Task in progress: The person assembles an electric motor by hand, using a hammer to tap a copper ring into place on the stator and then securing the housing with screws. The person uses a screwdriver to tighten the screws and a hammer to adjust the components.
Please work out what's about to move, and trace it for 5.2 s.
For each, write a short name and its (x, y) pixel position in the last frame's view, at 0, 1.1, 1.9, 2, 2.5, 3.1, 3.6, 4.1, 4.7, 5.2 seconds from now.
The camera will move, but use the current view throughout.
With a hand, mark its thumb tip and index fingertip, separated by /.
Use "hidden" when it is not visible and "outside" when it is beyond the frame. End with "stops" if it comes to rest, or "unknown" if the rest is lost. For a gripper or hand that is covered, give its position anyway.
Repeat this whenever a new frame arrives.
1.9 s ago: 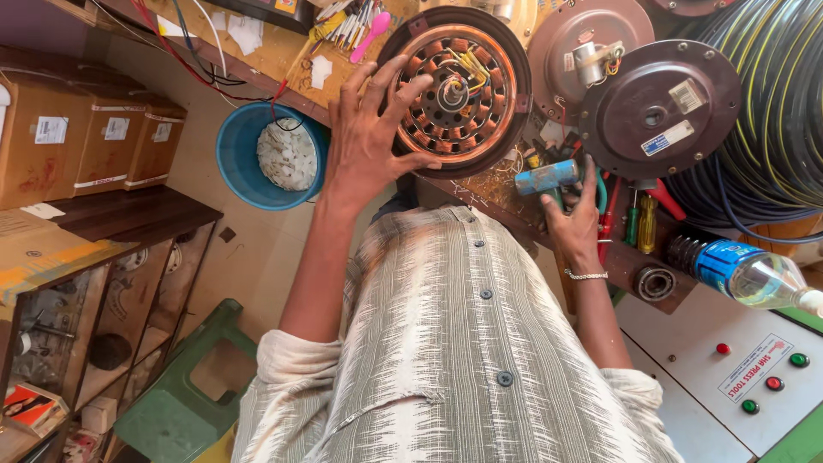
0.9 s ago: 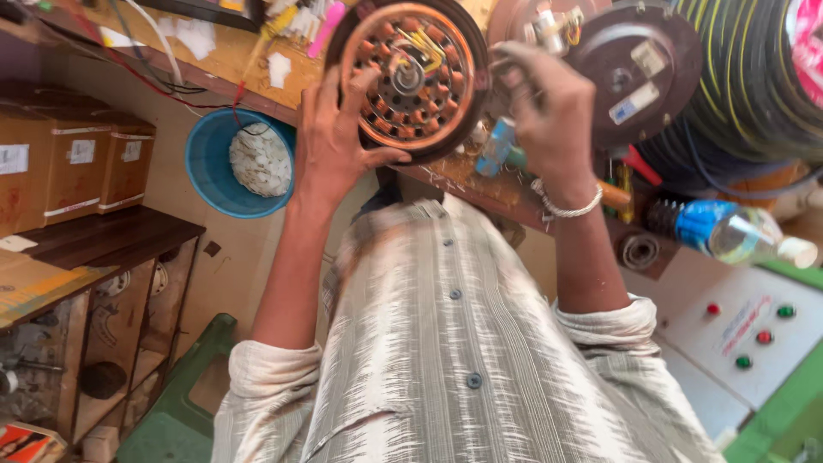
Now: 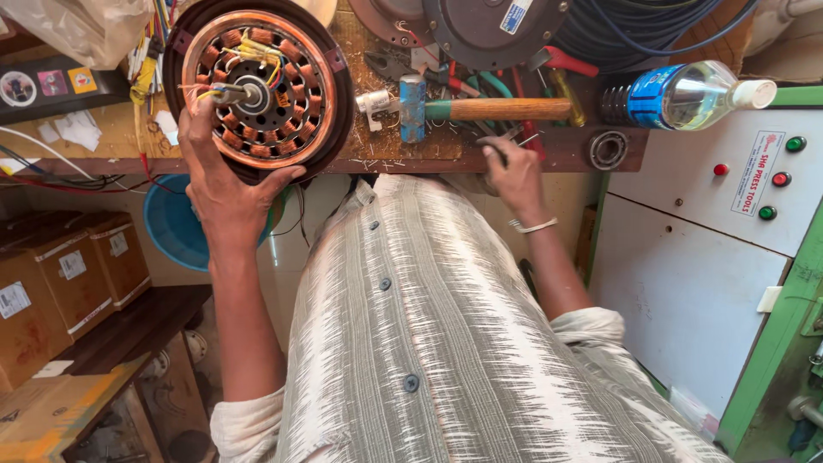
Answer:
green-handled screwdriver: (496, 139) (587, 162) (382, 148) (399, 161) (344, 178) (325, 174) (310, 208) (303, 182) (318, 176) (339, 173)
copper rotor ring: (257, 90) (271, 110) (284, 108) (285, 106) (283, 86) (278, 80) (276, 80) (291, 62) (263, 74) (273, 77)
open maroon motor housing with copper-wound stator: (256, 93) (269, 110) (279, 111) (280, 108) (277, 88) (265, 87) (253, 93) (264, 81) (220, 105) (225, 108)
left hand: (310, 172)/(208, 107) (198, 170)/(130, 117) (171, 83)/(157, 55) (180, 81)/(170, 56) (168, 106)/(190, 95) (171, 91)/(150, 74) (154, 116)/(158, 89) (185, 74)/(134, 71) (184, 132)/(161, 115) (179, 117)/(152, 102)
right hand: (487, 147)/(482, 137) (585, 165)/(584, 130) (386, 159)/(373, 140) (394, 167)/(386, 147) (347, 187)/(343, 172) (330, 179)/(312, 154) (310, 211)/(284, 183) (309, 185)/(291, 152) (332, 179)/(313, 164) (346, 178)/(336, 165)

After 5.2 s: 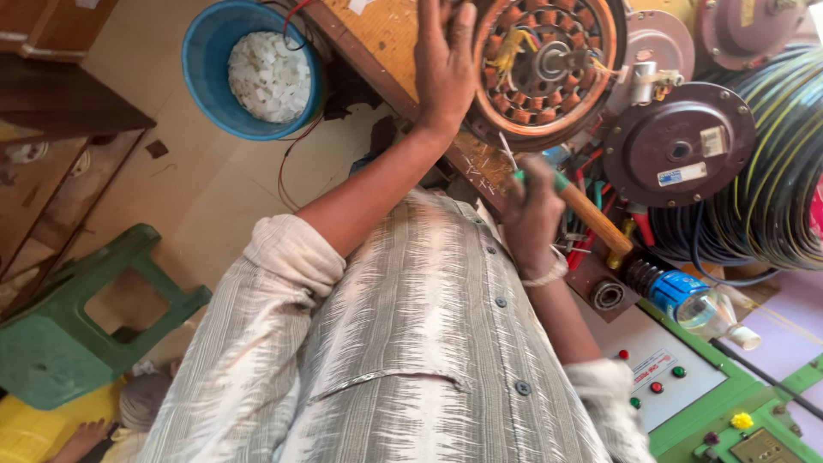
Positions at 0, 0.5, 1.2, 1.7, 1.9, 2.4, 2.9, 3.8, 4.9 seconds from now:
green-handled screwdriver: (516, 167) (539, 169) (547, 178) (683, 39) (653, 26) (764, 71) (682, 171) (643, 144) (667, 153)
copper rotor ring: (545, 62) (553, 67) (560, 63) (567, 65) (562, 60) (641, 61) (619, 300) (561, 93) (567, 72)
open maroon motor housing with copper-wound stator: (549, 62) (567, 66) (579, 61) (601, 65) (599, 59) (648, 49) (648, 49) (648, 49) (637, 60)
left hand: (470, 13)/outside (485, 19)/(505, 4) (474, 15)/outside (521, 46)/outside (531, 35)/outside (603, 51)/outside (672, 262)/(799, 272) (544, 49)/(557, 5) (536, 21)/outside
right hand: (512, 175)/(526, 162) (532, 174)/(538, 165) (553, 178)/(568, 166) (660, 35)/(671, 14) (632, 32)/outside (737, 41)/(755, 12) (633, 200)/(625, 156) (602, 128)/(619, 112) (657, 120)/(666, 117)

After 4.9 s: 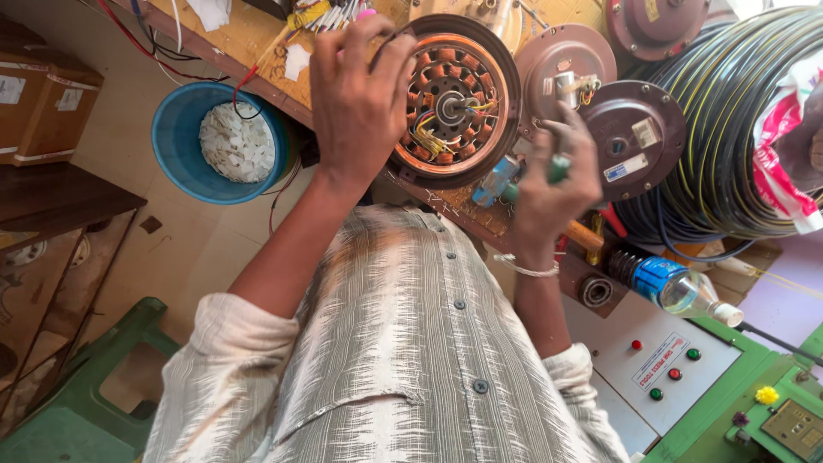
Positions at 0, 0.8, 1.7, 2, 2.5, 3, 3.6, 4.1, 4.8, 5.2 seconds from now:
blue-headed hammer with wooden handle: (540, 211) (532, 207) (475, 230) (440, 248) (524, 197) (556, 177) (463, 234) (492, 212) (416, 247) (489, 227)
copper rotor ring: (447, 104) (433, 94) (427, 92) (419, 86) (430, 89) (434, 91) (426, 97) (414, 98) (429, 105) (432, 99)
open maroon motor housing with copper-wound stator: (449, 105) (423, 97) (412, 97) (406, 93) (423, 93) (433, 93) (422, 100) (409, 103) (426, 108) (431, 99)
left hand: (406, 66)/(404, 44) (371, 123)/(351, 90) (386, 133)/(345, 88) (378, 129)/(349, 86) (381, 124)/(366, 81) (389, 113)/(362, 68) (375, 116)/(375, 85) (348, 101)/(365, 70) (382, 105)/(374, 67) (379, 100)/(343, 48)
right hand: (544, 129)/(549, 125) (501, 178)/(507, 148) (461, 250)/(455, 199) (420, 255)/(404, 219) (514, 200)/(519, 187) (548, 173)/(539, 182) (458, 240)/(443, 190) (476, 229)/(494, 218) (397, 251)/(383, 205) (479, 239)/(481, 213)

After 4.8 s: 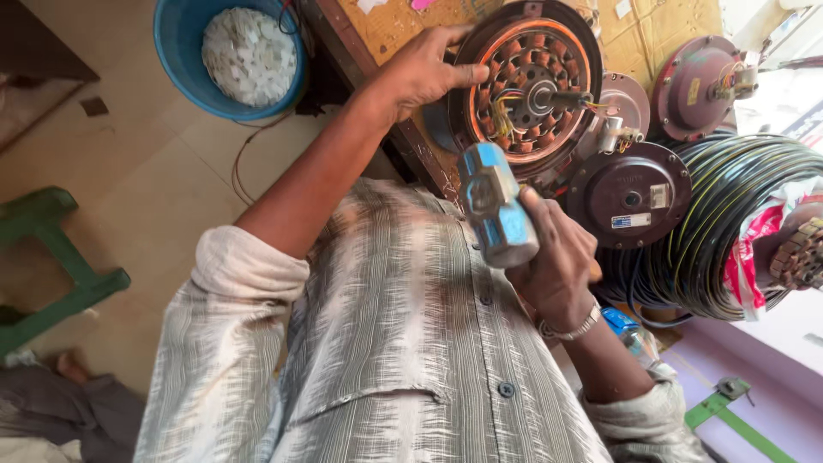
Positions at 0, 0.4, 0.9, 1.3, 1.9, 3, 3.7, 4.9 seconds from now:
blue-headed hammer with wooden handle: (525, 225) (554, 228) (519, 269) (506, 268) (501, 266) (512, 261) (544, 252) (557, 250)
copper rotor ring: (529, 90) (544, 85) (550, 96) stops
open maroon motor housing with copper-wound stator: (531, 93) (543, 86) (547, 94) (536, 92) (536, 91) (543, 101) (555, 98) (555, 98)
left hand: (489, 73)/(486, 30) (496, 66)/outside (506, 91)/(532, 73) (510, 91)/(521, 92) (557, 118)/(606, 96) (605, 127)/(594, 97) (521, 153)/(484, 127) (511, 174)/(474, 159)
right hand: (496, 224)/(528, 173) (551, 235)/(555, 212) (534, 267)/(515, 270) (524, 270)/(503, 277) (520, 269)/(500, 276) (535, 262)/(520, 256) (541, 233)/(561, 221) (536, 119)/(546, 98)

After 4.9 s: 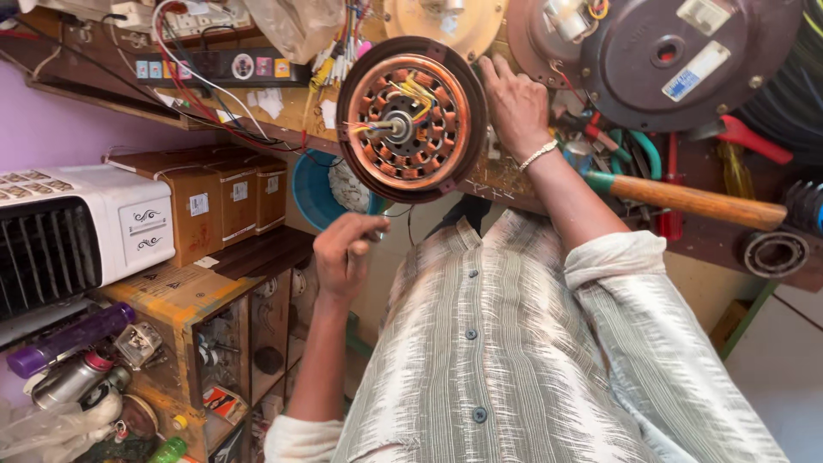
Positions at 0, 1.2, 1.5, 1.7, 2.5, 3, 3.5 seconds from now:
green-handled screwdriver: hidden (493, 128) (504, 126) (498, 127) (582, 120) (567, 144) (557, 152)
left hand: (364, 244)/(383, 224) (323, 192)/(327, 161) (299, 188)/(338, 163) (300, 187)/(350, 169) (334, 162)/(343, 144) (353, 161)/(362, 148) (357, 155)/(358, 140)
right hand: (497, 91)/(488, 68) (491, 143)/(490, 113) (497, 139)/(499, 108) (494, 144)/(491, 109) (591, 129)/(566, 121) (569, 139)/(557, 138) (559, 153)/(558, 144)

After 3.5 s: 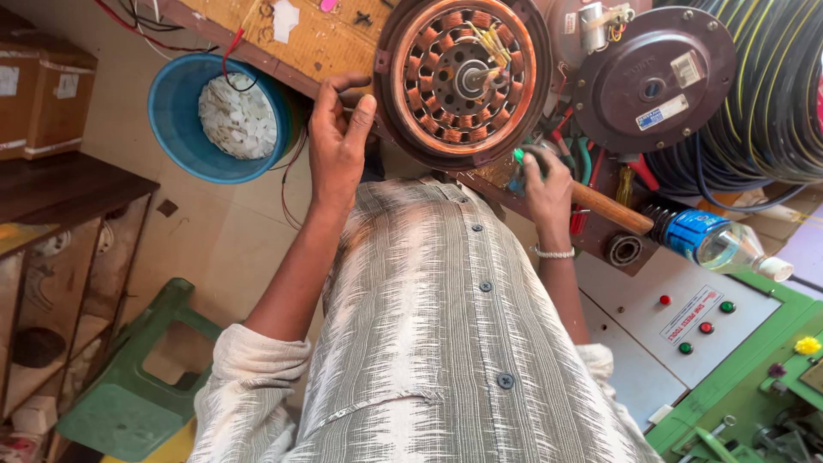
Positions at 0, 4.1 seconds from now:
blue-headed hammer with wooden handle: (579, 194) (587, 42)
right hand: (528, 157)/(524, 149) (588, 61)/(593, 36)

